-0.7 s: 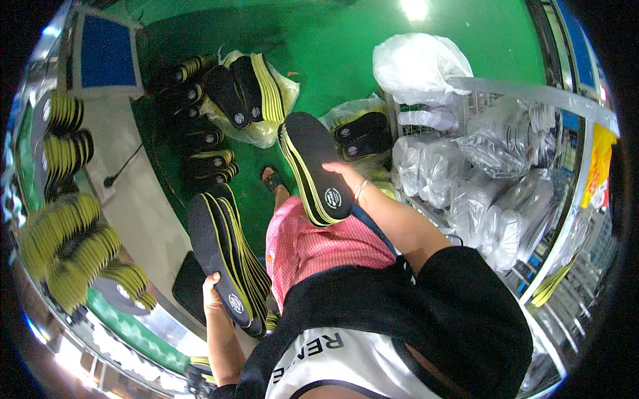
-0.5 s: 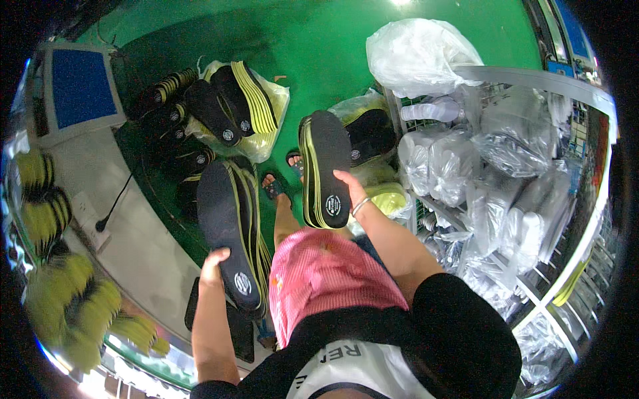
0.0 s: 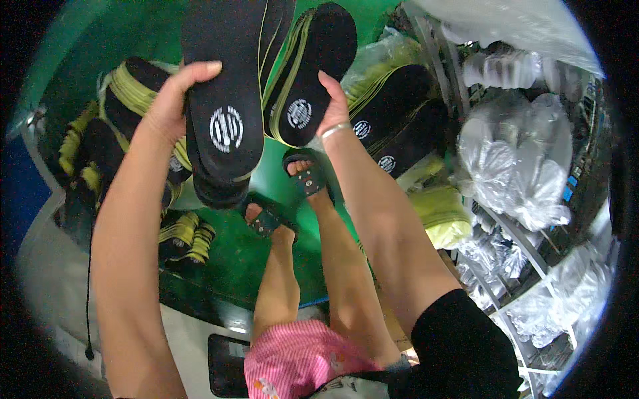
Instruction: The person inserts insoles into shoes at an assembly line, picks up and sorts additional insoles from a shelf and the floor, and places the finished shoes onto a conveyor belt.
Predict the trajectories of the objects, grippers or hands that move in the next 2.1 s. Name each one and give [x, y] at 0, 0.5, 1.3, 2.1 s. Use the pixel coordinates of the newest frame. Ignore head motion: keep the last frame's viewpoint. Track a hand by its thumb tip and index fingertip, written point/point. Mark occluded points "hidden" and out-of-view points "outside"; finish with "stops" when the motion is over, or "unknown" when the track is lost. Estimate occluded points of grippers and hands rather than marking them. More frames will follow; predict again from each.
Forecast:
stack of black and yellow insoles: [230, 85] [299, 68] [294, 48] [294, 48]
stack of black and yellow insoles: [312, 75] [335, 83] stops
left hand: [214, 64]/[226, 69] [297, 57]/[291, 38] [284, 222]/[262, 192] [249, 134]/[229, 148]
right hand: [321, 74]/[306, 72] [328, 87]/[317, 85] [316, 275]/[318, 254] [356, 335]/[357, 309]

